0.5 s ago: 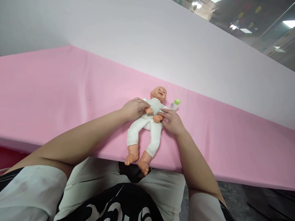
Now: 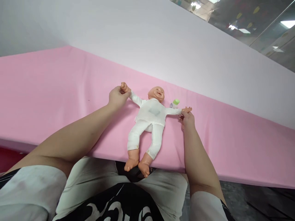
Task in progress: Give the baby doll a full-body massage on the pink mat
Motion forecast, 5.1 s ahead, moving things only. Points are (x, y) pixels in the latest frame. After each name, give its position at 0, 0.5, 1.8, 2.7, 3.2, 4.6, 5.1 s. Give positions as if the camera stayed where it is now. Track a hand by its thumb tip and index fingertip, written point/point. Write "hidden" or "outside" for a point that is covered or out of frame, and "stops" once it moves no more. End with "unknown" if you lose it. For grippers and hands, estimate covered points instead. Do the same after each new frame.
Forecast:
left hand: (130, 94)/(127, 94) (141, 104)/(141, 99) (136, 100)/(135, 95) (141, 99)/(138, 92) (131, 97)/(128, 92) unknown
right hand: (181, 110)/(183, 108) (171, 112)/(175, 106) (176, 110)/(181, 105) (173, 110)/(176, 104) (178, 111)/(182, 108) (178, 111)/(183, 108) (162, 120)/(160, 115)

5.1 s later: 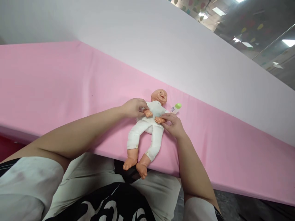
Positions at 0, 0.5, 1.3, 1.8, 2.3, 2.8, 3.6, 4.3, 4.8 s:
left hand: (146, 115)/(149, 111) (139, 97)/(137, 93) (148, 108)/(148, 104) (146, 105)/(147, 100) (132, 96)/(130, 94) (146, 109)/(147, 104) (129, 95)/(126, 88) (146, 132)/(156, 126) (150, 123)/(157, 116)
right hand: (162, 123)/(161, 118) (180, 112)/(185, 109) (170, 117)/(172, 110) (171, 116)/(174, 108) unknown

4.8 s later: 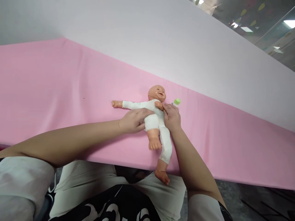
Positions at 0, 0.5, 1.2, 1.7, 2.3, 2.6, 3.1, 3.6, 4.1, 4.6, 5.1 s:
left hand: (148, 122)/(155, 114) (148, 120)/(152, 113) (149, 128)/(153, 126) (142, 111)/(146, 110) (145, 140)/(149, 144) (147, 131)/(152, 131) (140, 108)/(145, 108) (144, 130)/(146, 132) (144, 133)/(147, 136) (144, 111)/(144, 112) (144, 129)/(145, 131)
right hand: (165, 111)/(162, 104) (169, 109)/(171, 103) (181, 109)/(187, 107) (163, 113)/(160, 106) (181, 112)/(185, 112) (181, 110)/(187, 110) (162, 113)/(158, 108) (183, 108)/(189, 105) (181, 108)/(186, 108) (163, 112)/(160, 107) (183, 110)/(190, 107)

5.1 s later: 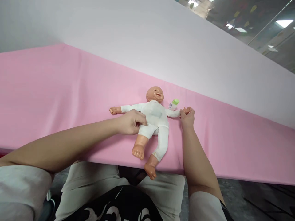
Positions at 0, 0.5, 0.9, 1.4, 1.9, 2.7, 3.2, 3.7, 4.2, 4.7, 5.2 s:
baby doll in white outfit: (154, 117) (154, 116) (152, 117) (154, 115) (154, 116) (154, 115) (154, 116) (152, 116) (153, 117) (153, 116) (144, 111)
left hand: (143, 129)/(144, 132) (145, 128)/(144, 130) (142, 113)/(141, 114) (142, 123)/(143, 125) (147, 128)/(142, 129) (142, 124)/(139, 125) (145, 129)/(140, 127) (142, 113)/(140, 114) (146, 139)/(144, 141) (145, 124)/(143, 124) (139, 105)/(136, 100)
right hand: (181, 109)/(188, 107) (178, 109)/(185, 104) (163, 113)/(158, 107) (180, 108)/(186, 106) (178, 109)/(184, 105) (179, 107)/(183, 102) (177, 110)/(186, 105) (162, 112)/(160, 106) (180, 113)/(185, 111) (166, 115)/(164, 112) (151, 127)/(148, 112)

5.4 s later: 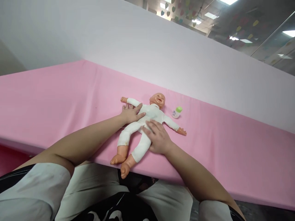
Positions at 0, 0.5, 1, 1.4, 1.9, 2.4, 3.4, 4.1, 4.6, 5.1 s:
left hand: (145, 113)/(141, 104) (144, 115)/(142, 101) (145, 117)/(153, 108) (144, 116)/(149, 104) (143, 114)/(136, 105) (142, 116)/(146, 101) (140, 115)/(133, 105) (144, 118)/(150, 105) (142, 117)/(142, 104) (142, 116)/(135, 108)
right hand: (147, 142)/(141, 128) (161, 126)/(159, 120) (153, 132)/(156, 117) (152, 132)/(155, 119) (135, 177)/(142, 158) (147, 140)/(150, 129) (135, 172)/(143, 156) (151, 132)/(154, 121) (152, 132)/(157, 123) (135, 172)/(142, 160)

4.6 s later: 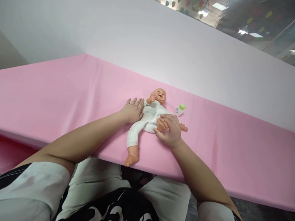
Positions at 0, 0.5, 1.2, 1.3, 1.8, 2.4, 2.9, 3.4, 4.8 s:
left hand: (144, 113)/(144, 100) (144, 113)/(137, 104) (146, 115)/(153, 103) (147, 116)/(154, 105) (144, 113)/(143, 100) (144, 114)/(139, 106) (145, 116)/(150, 101) (147, 118)/(156, 104) (137, 96)/(138, 92)
right hand: (154, 129)/(159, 120) (136, 167)/(143, 157) (150, 129)/(152, 119) (153, 124)/(155, 115) (153, 129)/(158, 121) (138, 163)/(148, 151) (148, 135)/(147, 126) (155, 121)/(159, 111) (138, 171)/(146, 156)

